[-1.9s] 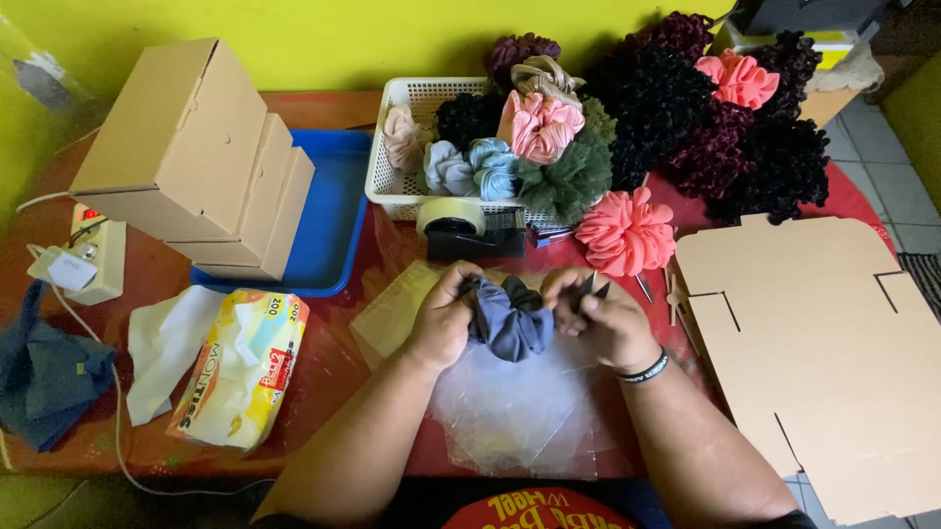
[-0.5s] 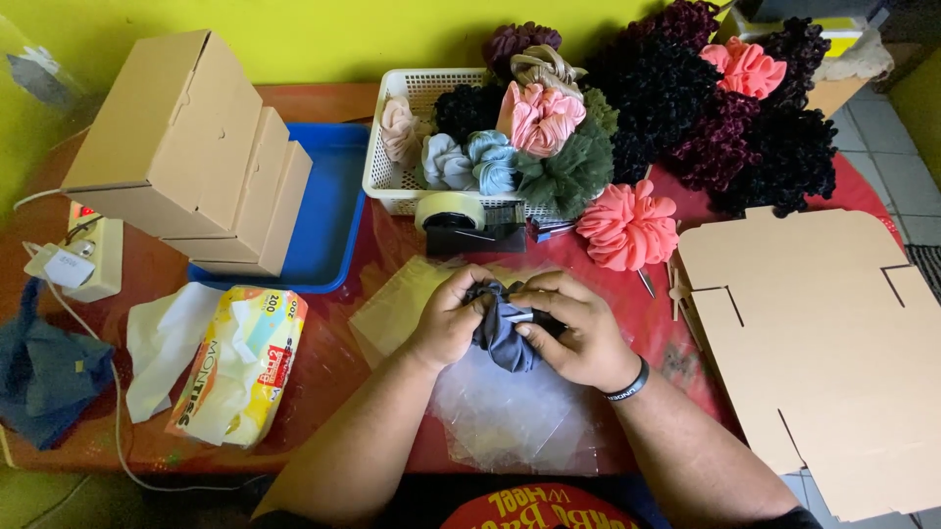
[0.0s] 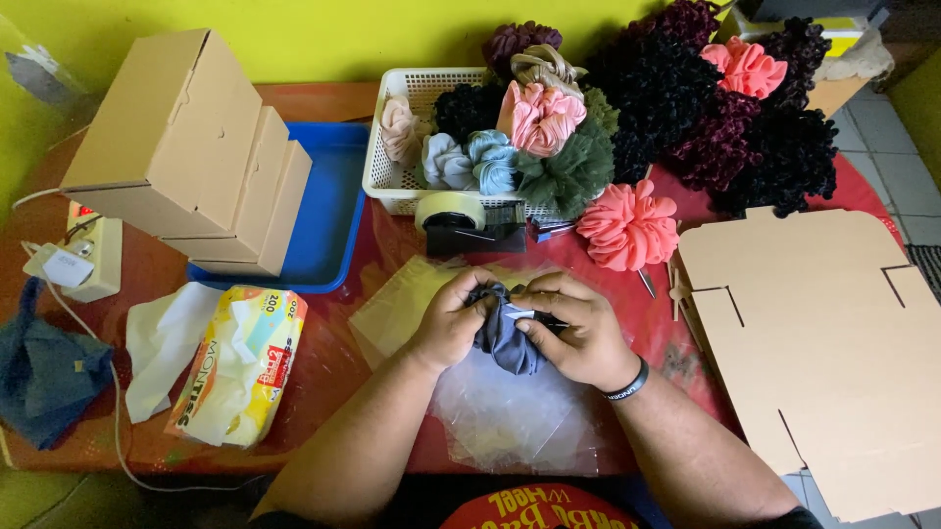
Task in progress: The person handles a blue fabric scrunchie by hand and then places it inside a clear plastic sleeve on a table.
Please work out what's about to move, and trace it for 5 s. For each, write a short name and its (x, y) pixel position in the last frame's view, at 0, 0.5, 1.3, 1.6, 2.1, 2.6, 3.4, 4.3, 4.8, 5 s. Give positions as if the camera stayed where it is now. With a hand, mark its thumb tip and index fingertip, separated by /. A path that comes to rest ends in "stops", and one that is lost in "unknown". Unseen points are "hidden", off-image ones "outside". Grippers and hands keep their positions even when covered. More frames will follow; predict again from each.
slate blue fabric scrunchie: (504, 329) (506, 331) (512, 333) (504, 334) (504, 335) (504, 335) (503, 322) (512, 328) (523, 325) (521, 326)
small black thread snips: (540, 317) (541, 317) (550, 311) (544, 321) (541, 322) (545, 323) (546, 315) (561, 295) (580, 279) (579, 279)
right hand: (515, 318)/(512, 300) (517, 317)/(514, 304) (530, 314)/(527, 294) (518, 323)/(517, 305) (517, 321)/(516, 310) (518, 317)/(517, 311) (509, 324)/(525, 312) (521, 293)/(528, 286) (543, 287)/(547, 280) (542, 286)/(547, 281)

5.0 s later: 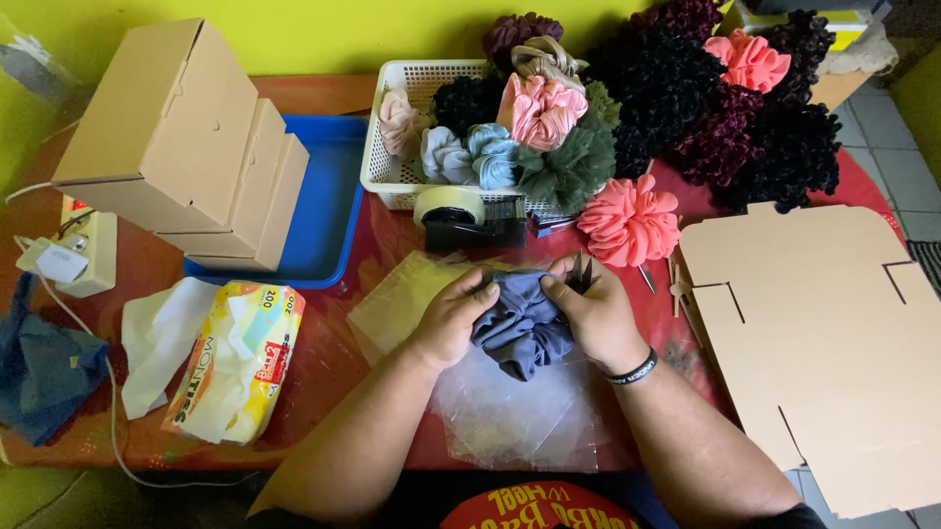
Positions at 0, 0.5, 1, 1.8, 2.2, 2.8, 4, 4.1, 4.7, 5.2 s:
slate blue fabric scrunchie: (522, 322) (521, 321) (519, 328) (521, 322) (514, 324) (516, 309) (514, 278) (511, 277) (514, 264) (520, 280)
small black thread snips: (581, 275) (572, 286) (565, 303) (574, 293) (555, 305) (574, 294) (587, 272) (582, 274) (565, 297) hidden
left hand: (503, 280)/(520, 276) (499, 283)/(512, 282) (500, 287)/(508, 292) (509, 288)/(516, 292) (508, 295)/(511, 298) (496, 289)/(504, 273) (485, 272)/(487, 260) (482, 264)/(487, 251) (463, 269)/(474, 235) (465, 265)/(471, 254)
right hand: (543, 282)/(548, 277) (539, 283)/(548, 265) (536, 300)/(533, 293) (550, 290)/(547, 264) (549, 312)/(542, 259) (568, 301)/(566, 254) (559, 265)/(566, 278) (555, 267)/(564, 279) (534, 294)/(545, 255) (572, 255)/(569, 229)

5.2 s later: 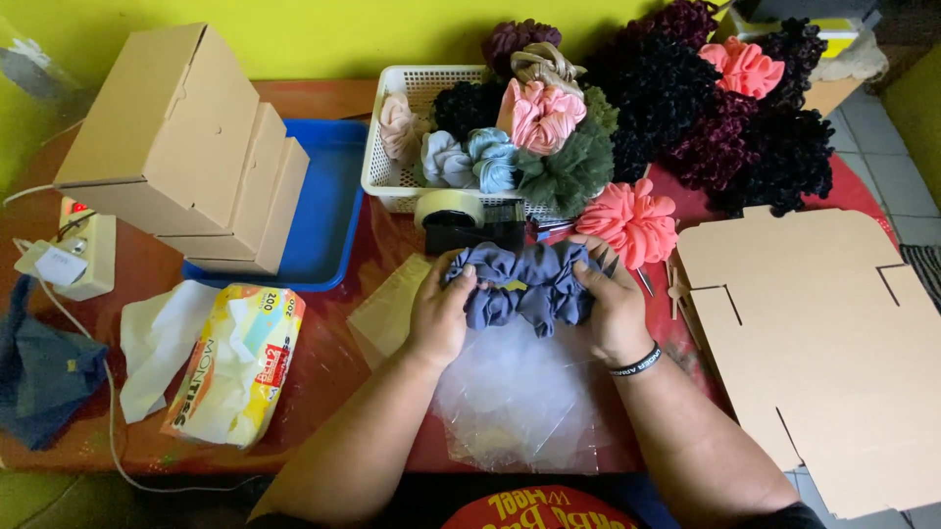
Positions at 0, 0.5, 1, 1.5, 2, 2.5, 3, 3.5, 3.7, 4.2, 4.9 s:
slate blue fabric scrunchie: (523, 284) (530, 285) (522, 276) (506, 307) (519, 314) (518, 307) (519, 298) (515, 314) (516, 310) (507, 294) (513, 307)
small black thread snips: hidden hidden hidden hidden (560, 298) (574, 290) (587, 277) (560, 296) (570, 291) (551, 299) (566, 287)
left hand: (469, 268)/(474, 258) (455, 260)/(471, 257) (481, 285)/(470, 248) (484, 295)/(487, 268) (500, 294)/(497, 277) (479, 273)/(487, 267) (473, 273)/(476, 263) (495, 286)/(494, 273) (488, 277)/(490, 271) (475, 274)/(461, 241) (487, 273)/(493, 282)
right hand: (576, 259)/(572, 234) (599, 247)/(590, 246) (565, 279)/(564, 255) (551, 305)/(546, 274) (528, 292)/(524, 290) (544, 285)/(534, 277) (565, 277)/(561, 269) (531, 297)/(532, 289) (549, 286)/(547, 283) (527, 307)/(526, 281) (540, 282)/(535, 272)

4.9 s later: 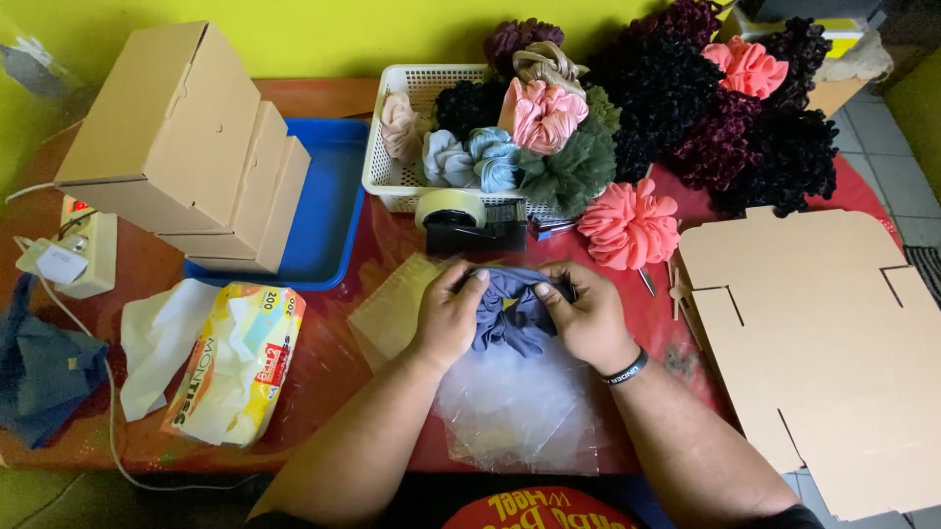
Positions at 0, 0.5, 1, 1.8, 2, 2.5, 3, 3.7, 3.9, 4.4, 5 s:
slate blue fabric scrunchie: (512, 307) (519, 311) (512, 312) (512, 296) (510, 296) (499, 291) (515, 305) (508, 304) stops
small black thread snips: (565, 287) (565, 291) (556, 297) (578, 282) (581, 282) (573, 283) (573, 282) (565, 289) (565, 293) (557, 303) (553, 305)
left hand: (485, 273)/(491, 282) (514, 302)/(503, 255) (501, 287)/(490, 271) (462, 271)/(462, 261) (456, 273)/(457, 263) (441, 272)/(441, 262) (467, 278)/(467, 248) (476, 271)/(481, 269) (469, 274)/(475, 270) (457, 274)/(467, 271) (459, 273)/(473, 269)
right hand: (538, 282)/(533, 272) (532, 283)/(534, 273) (517, 296)/(520, 274) (552, 277)/(549, 266) (556, 275)/(551, 264) (549, 275)/(549, 265) (550, 274)/(546, 265) (535, 281)/(533, 276) (531, 288)/(535, 280) (533, 309)/(522, 299) (528, 311)/(528, 311)

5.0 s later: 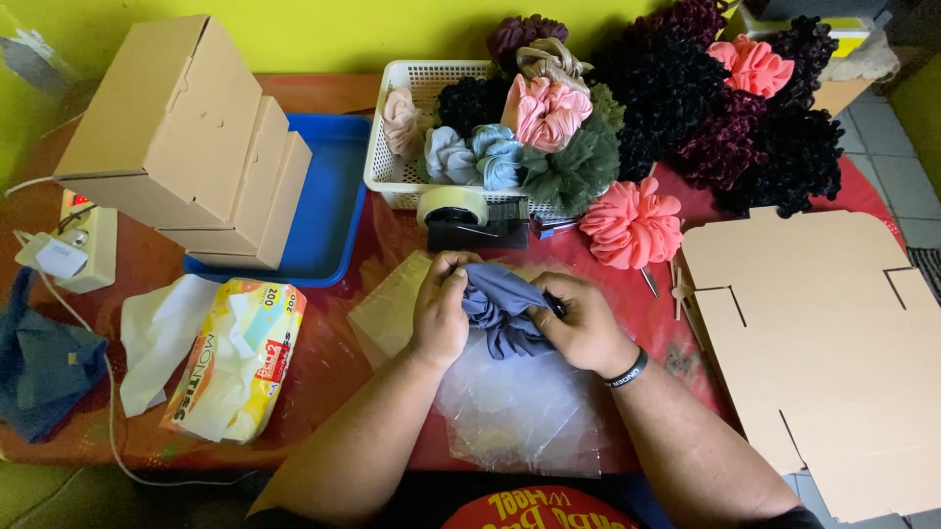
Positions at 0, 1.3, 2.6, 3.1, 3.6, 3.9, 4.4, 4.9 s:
left hand: (460, 271)/(474, 268) (494, 290)/(496, 272) (490, 274)/(492, 270) (499, 284)/(495, 265) (496, 284)/(503, 271) (483, 277)/(491, 268) (488, 289)/(490, 250) (489, 278)/(489, 275)
right hand: (529, 310)/(529, 310) (542, 286)/(542, 313) (536, 284)/(538, 295) (537, 283)/(540, 292) (537, 283)/(540, 290) (541, 285)/(541, 294) (520, 312)/(525, 270) (515, 324)/(515, 273)

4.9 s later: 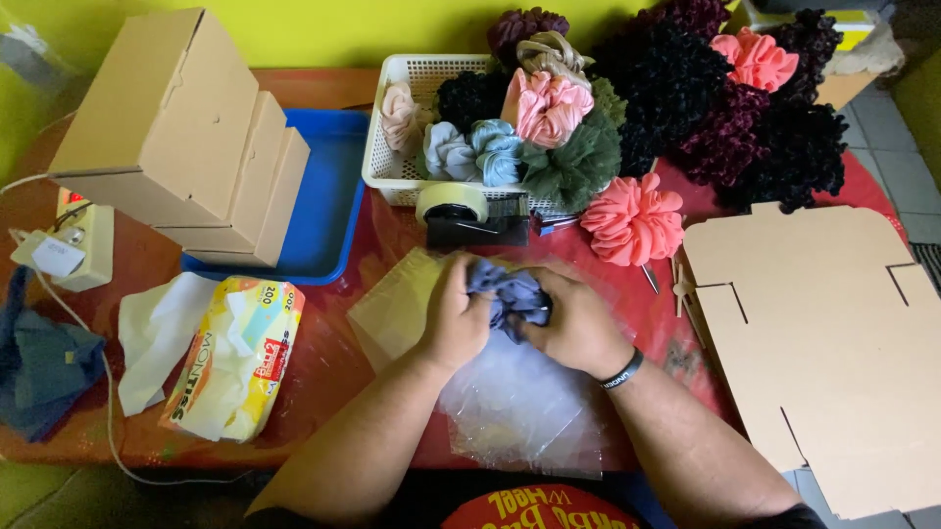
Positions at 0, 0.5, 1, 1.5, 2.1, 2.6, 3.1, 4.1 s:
slate blue fabric scrunchie: (509, 295) (492, 283) (491, 287) (497, 287) (526, 307) (513, 317) (508, 310) (512, 287)
small black thread snips: (544, 307) (564, 294) (566, 298) (569, 297) (566, 302) (560, 312) (558, 308) (579, 295)
left hand: (489, 276)/(489, 273) (445, 258)/(446, 256) (433, 251)/(436, 252) (442, 254)/(438, 251) (500, 306)/(514, 260) (511, 296)/(515, 285) (501, 286)/(502, 275) (466, 292)/(463, 263)
right hand: (514, 322)/(515, 271) (540, 306)/(533, 275) (542, 304)/(527, 283) (544, 300)/(536, 290) (537, 302)/(529, 289) (524, 323)/(517, 274) (524, 322)/(521, 272) (558, 299)/(545, 274)

